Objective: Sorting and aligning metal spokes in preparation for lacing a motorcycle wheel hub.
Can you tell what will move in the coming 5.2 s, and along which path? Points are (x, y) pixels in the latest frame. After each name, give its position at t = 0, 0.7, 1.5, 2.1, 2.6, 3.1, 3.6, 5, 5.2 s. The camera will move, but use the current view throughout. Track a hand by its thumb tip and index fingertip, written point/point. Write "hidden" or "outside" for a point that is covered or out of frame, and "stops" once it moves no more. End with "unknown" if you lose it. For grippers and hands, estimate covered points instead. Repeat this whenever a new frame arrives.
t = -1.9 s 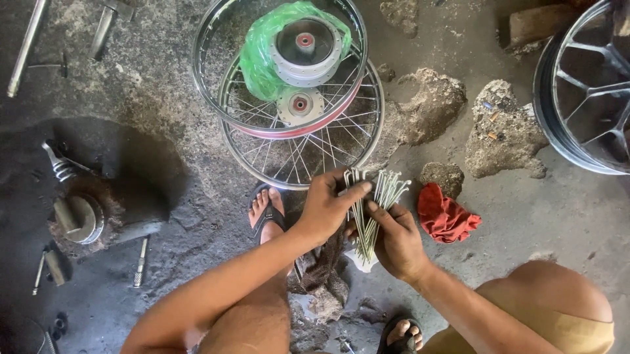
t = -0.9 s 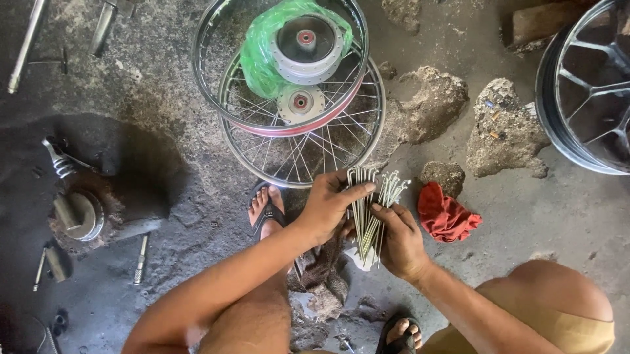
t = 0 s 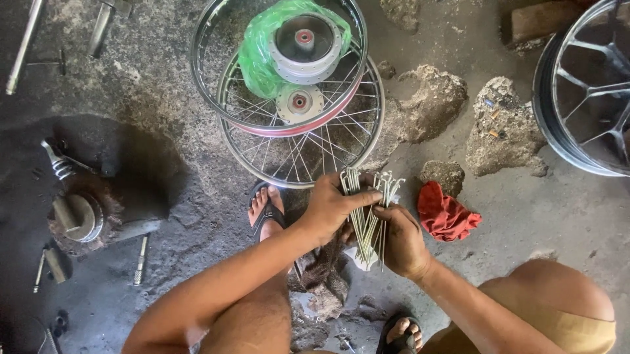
left hand: (380, 198)/(372, 188) (367, 186)/(362, 193) (366, 187)/(363, 191) (378, 194)/(366, 198) (371, 190)/(365, 198) (368, 187)/(361, 196) (376, 190)/(369, 188) (376, 184)/(365, 186) (380, 198)/(367, 197)
right hand: (372, 207)/(372, 215) (366, 199)/(361, 211) (377, 198)/(377, 217) (361, 201)/(364, 218) (361, 200)/(356, 212) (372, 198)/(362, 209) (357, 201)/(354, 213) (353, 201)/(349, 216) (360, 212)/(363, 228)

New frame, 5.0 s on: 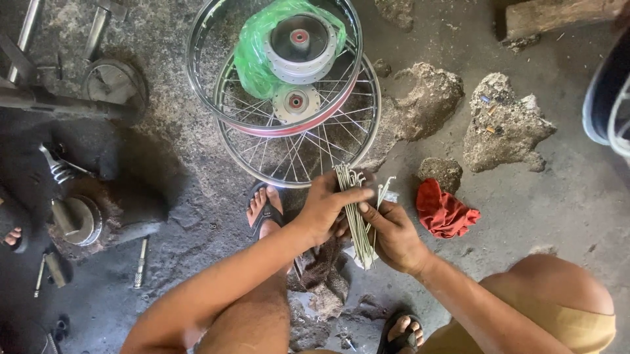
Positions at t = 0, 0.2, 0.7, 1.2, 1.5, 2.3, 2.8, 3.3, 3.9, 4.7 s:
bundle of metal spokes: (355, 215) (356, 217) (356, 216) (355, 215) (357, 213) (360, 210) (407, 187) (378, 194) (376, 195) (375, 197)
left hand: (374, 182)/(363, 184) (378, 196)/(365, 195) (375, 197)/(366, 196) (374, 193)/(364, 196) (373, 188)/(364, 192) (378, 180)/(377, 190) (320, 152)/(379, 158) (377, 182)/(370, 167) (367, 177)/(361, 169) (367, 175)/(361, 172)
right hand: (350, 199)/(347, 214) (358, 210)/(361, 226) (346, 202)/(351, 223) (352, 197)/(348, 211) (370, 195)/(358, 199) (359, 206)/(358, 213) (389, 194)/(380, 203) (373, 198)/(363, 207) (363, 199)/(360, 197) (367, 199)/(363, 200)

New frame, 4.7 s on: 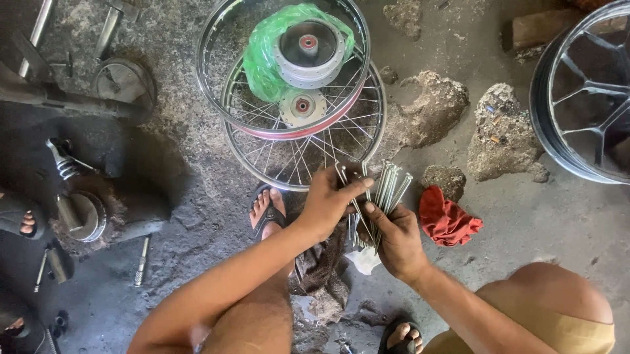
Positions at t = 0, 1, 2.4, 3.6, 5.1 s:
bundle of metal spokes: (378, 203) (376, 203) (369, 206) (366, 209) (359, 207)
left hand: (372, 180)/(365, 178) (375, 186)/(368, 180) (370, 186)/(363, 192) (371, 190)/(367, 195) (387, 194)/(358, 207)
right hand: (370, 204)/(366, 206) (371, 201)/(364, 210) (368, 204)/(362, 217) (367, 206)/(363, 220) (371, 205)/(358, 211)

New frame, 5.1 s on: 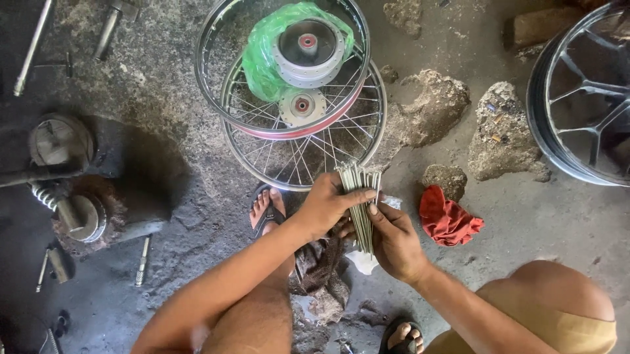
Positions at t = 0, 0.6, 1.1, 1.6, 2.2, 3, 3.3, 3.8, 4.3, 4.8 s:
left hand: (390, 193)/(360, 206) (379, 188)/(339, 211) (391, 196)/(351, 217) (381, 198)/(338, 225) (373, 196)/(380, 201) (380, 187)/(350, 222) (383, 179)/(346, 211) (367, 188)/(350, 214) (378, 185)/(347, 217) (373, 188)/(346, 218)
right hand: (373, 204)/(360, 210) (377, 206)/(362, 213) (371, 207)/(362, 218) (365, 207)/(359, 228) (373, 214)/(356, 210) (372, 202)/(365, 209) (369, 201)/(364, 206) (374, 195)/(369, 210) (376, 203)/(375, 208) (373, 204)/(370, 206)

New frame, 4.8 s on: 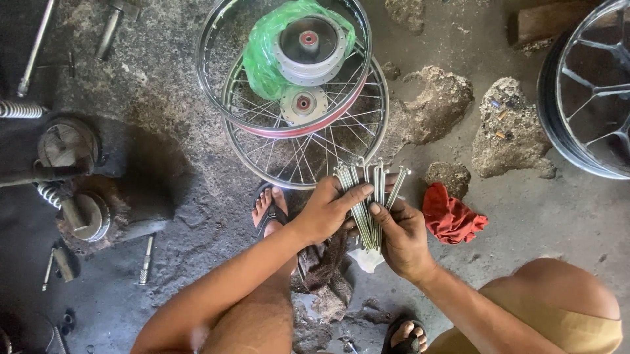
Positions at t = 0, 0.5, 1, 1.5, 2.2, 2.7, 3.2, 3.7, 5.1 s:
left hand: (373, 187)/(346, 217) (366, 187)/(363, 206) (374, 185)/(354, 203) (372, 183)/(347, 201) (367, 179)/(344, 200) (367, 183)/(349, 198) (366, 179)/(361, 188) (364, 181)/(362, 182) (361, 179)/(362, 169)
right hand: (373, 203)/(371, 205) (374, 205)/(374, 204) (372, 204)/(374, 202) (371, 200)/(374, 197) (372, 199)/(376, 197) (370, 202)/(376, 198) (364, 202)/(373, 194) stops

